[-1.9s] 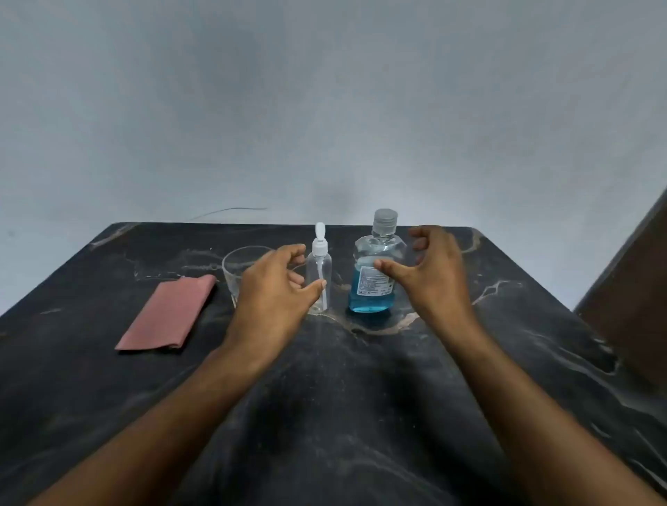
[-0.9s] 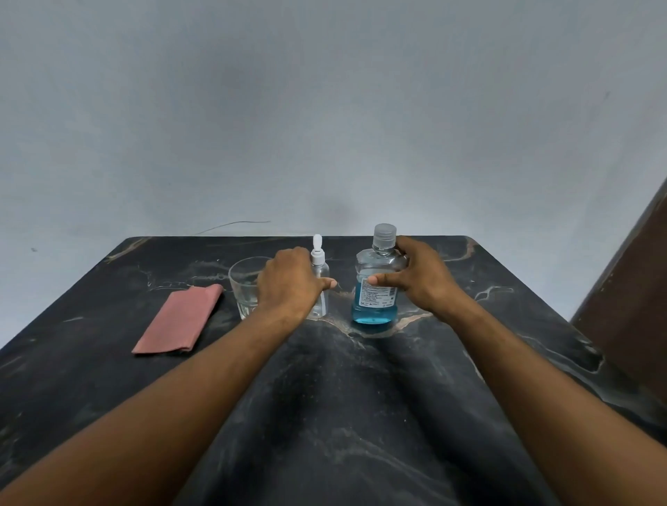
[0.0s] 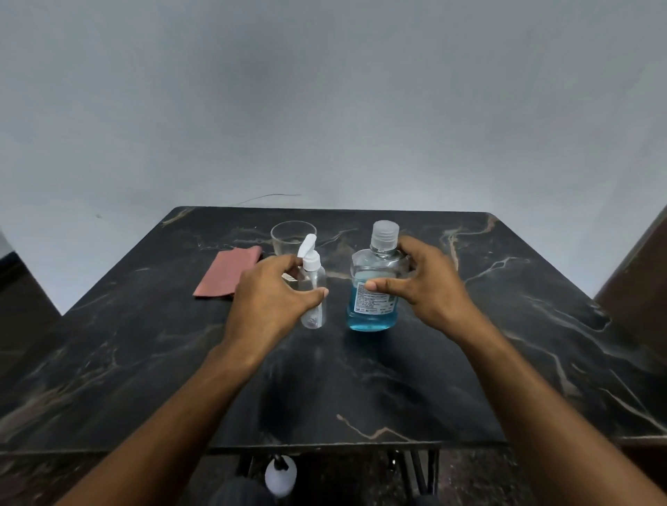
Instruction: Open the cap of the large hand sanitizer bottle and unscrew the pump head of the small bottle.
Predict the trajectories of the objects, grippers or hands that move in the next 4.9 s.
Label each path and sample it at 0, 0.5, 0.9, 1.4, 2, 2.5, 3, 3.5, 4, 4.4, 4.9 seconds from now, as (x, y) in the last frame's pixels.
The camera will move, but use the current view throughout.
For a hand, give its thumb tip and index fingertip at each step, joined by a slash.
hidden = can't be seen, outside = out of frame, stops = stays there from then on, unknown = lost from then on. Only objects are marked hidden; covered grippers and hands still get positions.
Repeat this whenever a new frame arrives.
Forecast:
large clear sanitizer bottle with label: (375, 290) (378, 299) (381, 298) (381, 298) (387, 300) (387, 300) (385, 299) (382, 294) stops
translucent screw cap: (385, 235) (387, 243) (388, 244) (386, 247) (387, 244) (399, 228) (430, 310) (429, 333) (427, 335) stops
small clear bottle: (313, 298) (320, 306) (321, 305) (318, 306) (315, 307) (315, 307) (315, 307) (315, 307) (315, 307) (317, 307) (303, 311)
left hand: (326, 288)/(307, 262) (330, 297)/(310, 265) (334, 304)/(309, 264) (382, 299)/(357, 252) (391, 265)/(378, 245) (392, 267)/(373, 241) (392, 271)/(370, 242) (380, 289)/(349, 244) (317, 323)/(302, 290) (326, 296)/(320, 286) (313, 300)/(310, 297)
right hand: (368, 286)/(377, 251) (371, 295)/(381, 257) (374, 296)/(410, 231) (377, 225)/(398, 220) (384, 251)/(372, 238) (381, 239)/(390, 226) (419, 309)/(433, 288) (416, 336)/(428, 307) (358, 294)/(354, 286) (313, 270)/(329, 273) (296, 270)/(311, 281)

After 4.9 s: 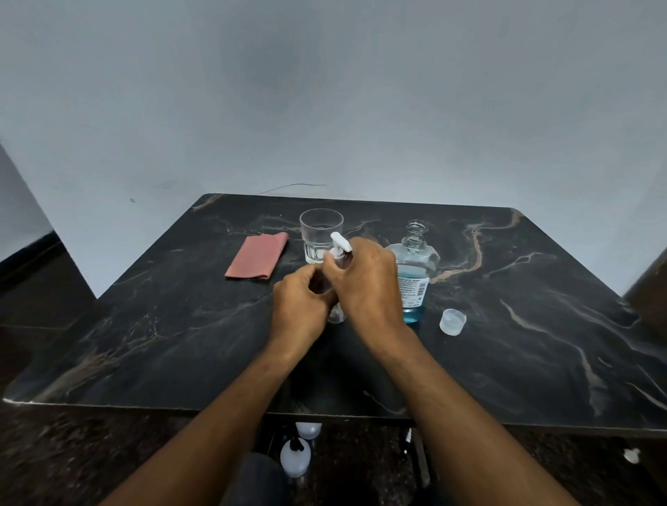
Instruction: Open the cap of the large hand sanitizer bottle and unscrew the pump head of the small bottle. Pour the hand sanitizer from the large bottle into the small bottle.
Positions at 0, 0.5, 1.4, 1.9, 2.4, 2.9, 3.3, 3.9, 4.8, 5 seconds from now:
large clear sanitizer bottle with label: (412, 280) (412, 280) (412, 280) (412, 280) (412, 280) (412, 280) (412, 280) (409, 281) (437, 253) (438, 252)
small clear bottle: (335, 291) (333, 293) (318, 292) (271, 300) (273, 297) (272, 293) (287, 278) (344, 287) (360, 274) (360, 274)
white pump head with tube: (340, 247) (336, 247) (337, 194) (308, 168) (297, 276) (312, 287) (287, 294) stops
left hand: (341, 283)/(338, 280) (340, 288)/(340, 276) (338, 286)/(322, 266) (293, 293)/(276, 273) (299, 292)/(272, 271) (297, 287)/(273, 267) (305, 266)/(280, 248) (359, 280)/(340, 255) (382, 280)/(356, 249) (382, 280)/(356, 247)
right hand: (328, 253)/(341, 264) (328, 265)/(335, 249) (328, 202)/(331, 198) (304, 178)/(309, 163) (297, 276)/(299, 270) (297, 287)/(295, 276) (346, 247)/(330, 233) (394, 286)/(413, 250) (414, 274)/(427, 236) (419, 272)/(428, 235)

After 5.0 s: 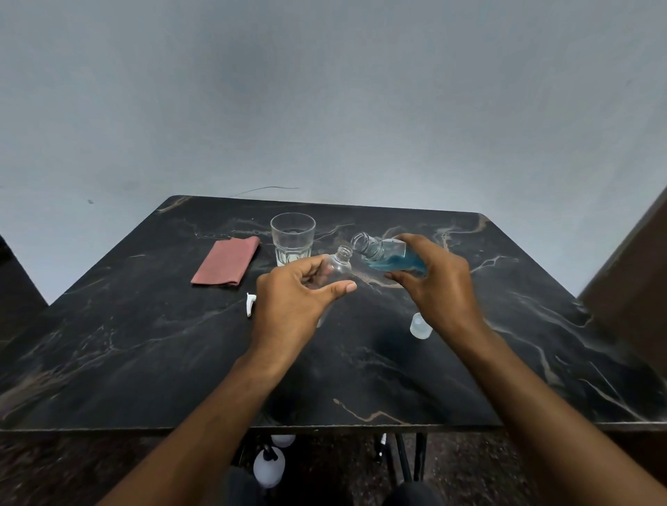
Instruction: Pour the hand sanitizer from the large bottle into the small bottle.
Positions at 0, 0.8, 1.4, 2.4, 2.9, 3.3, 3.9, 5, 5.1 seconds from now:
large clear sanitizer bottle with label: (406, 258) (410, 255) (412, 252) (418, 250) (420, 247) stops
small clear bottle: (329, 281) (329, 284) (331, 285) (334, 291) (337, 292) stops
left hand: (352, 286)/(326, 253) (354, 290)/(328, 254) (354, 293)/(329, 258) (358, 298)/(336, 264) (364, 295)/(343, 260) (363, 296)/(338, 262) stops
right hand: (389, 277)/(397, 240) (398, 273)/(398, 236) (402, 268)/(399, 236) (405, 265)/(400, 234) (410, 265)/(405, 231) (409, 261)/(405, 229) stops

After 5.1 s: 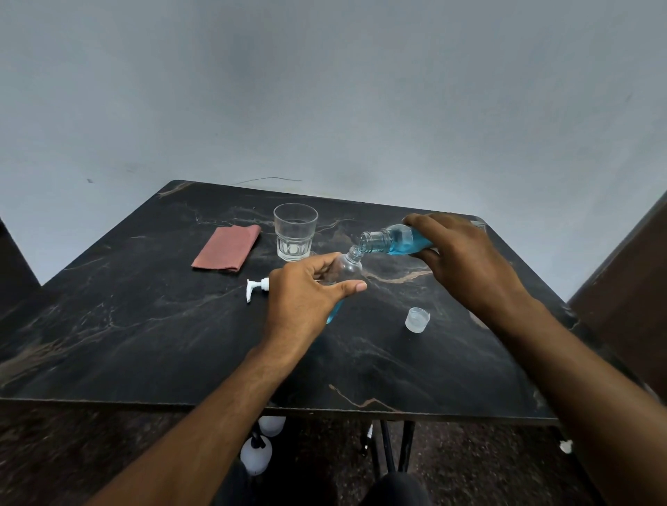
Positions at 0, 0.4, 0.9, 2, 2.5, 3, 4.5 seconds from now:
left hand: (367, 284)/(339, 247) (366, 286)/(343, 251) (369, 285)/(345, 250) (369, 285)/(349, 251) (367, 287)/(351, 259) (367, 285)/(350, 252) (366, 282)/(348, 250)

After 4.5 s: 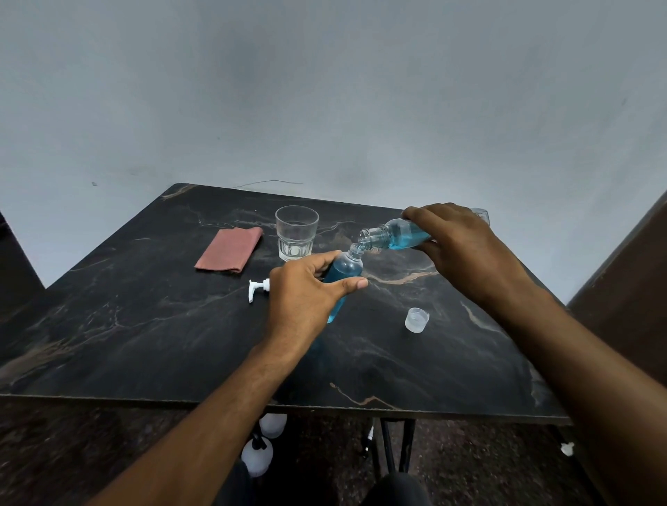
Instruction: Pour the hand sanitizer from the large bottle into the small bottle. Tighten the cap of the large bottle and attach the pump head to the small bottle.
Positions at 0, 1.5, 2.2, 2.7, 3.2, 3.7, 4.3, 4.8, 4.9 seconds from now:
large clear sanitizer bottle with label: (422, 231) (403, 243) (377, 275) (371, 282) stops
translucent screw cap: (417, 320) (417, 320) (417, 320) (417, 320) (417, 320) (424, 315) (414, 231) (391, 231) (390, 230)
small clear bottle: (340, 283) (336, 282) (318, 288) (313, 290) (336, 304) stops
left hand: (366, 282)/(349, 251) (359, 273)/(336, 244) (334, 282)/(319, 258) (324, 288)/(312, 262) (327, 299)/(288, 248) (391, 267)/(371, 229) (396, 274)/(368, 238) (392, 272)/(371, 243) (393, 271)/(370, 247)
right hand: (413, 244)/(407, 215) (389, 262)/(397, 223) (365, 275)/(381, 252) (363, 286)/(374, 258) (416, 293)/(410, 265) (406, 328)/(417, 317) (402, 241)/(390, 208) (385, 237)/(371, 221) (374, 238)/(380, 233)

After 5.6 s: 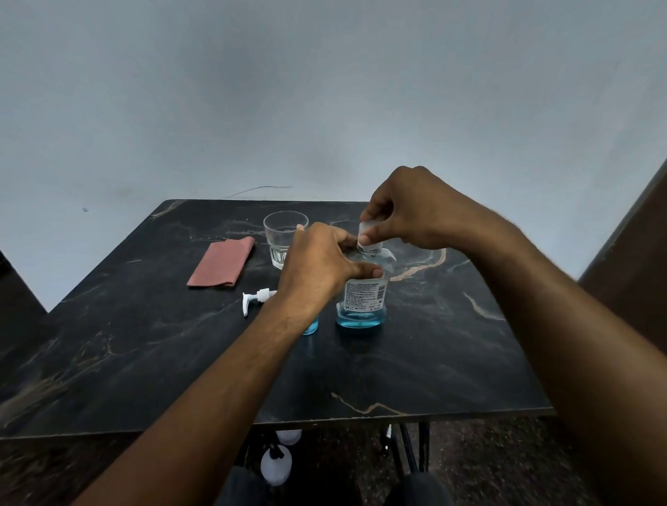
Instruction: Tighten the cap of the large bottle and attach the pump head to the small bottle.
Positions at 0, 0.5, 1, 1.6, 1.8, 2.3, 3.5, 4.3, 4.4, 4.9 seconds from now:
small clear bottle: (312, 322) (312, 322) (312, 322) (312, 322) (312, 322) (312, 322) (289, 317) (267, 320) (260, 321) (245, 322)
white pump head with tube: (258, 297) (258, 297) (258, 297) (258, 297) (233, 309) (201, 207) (293, 184) (278, 261) (274, 261) (265, 261)
left hand: (387, 271)/(360, 247) (392, 269)/(362, 244) (303, 245)/(291, 230) (201, 317)/(204, 304) (214, 317)/(215, 303) (265, 311)/(258, 292) (321, 294)/(299, 267) (310, 297)/(299, 288) (307, 297)/(297, 287) (298, 296)/(286, 283)
right hand: (358, 240)/(362, 227) (360, 250)/(364, 225) (320, 224)/(318, 197) (247, 281)/(237, 270) (246, 293)/(243, 281) (232, 210)/(226, 204) (290, 188)/(307, 198) (284, 263)/(290, 272) (282, 262)/(289, 276) (263, 264)/(281, 264)

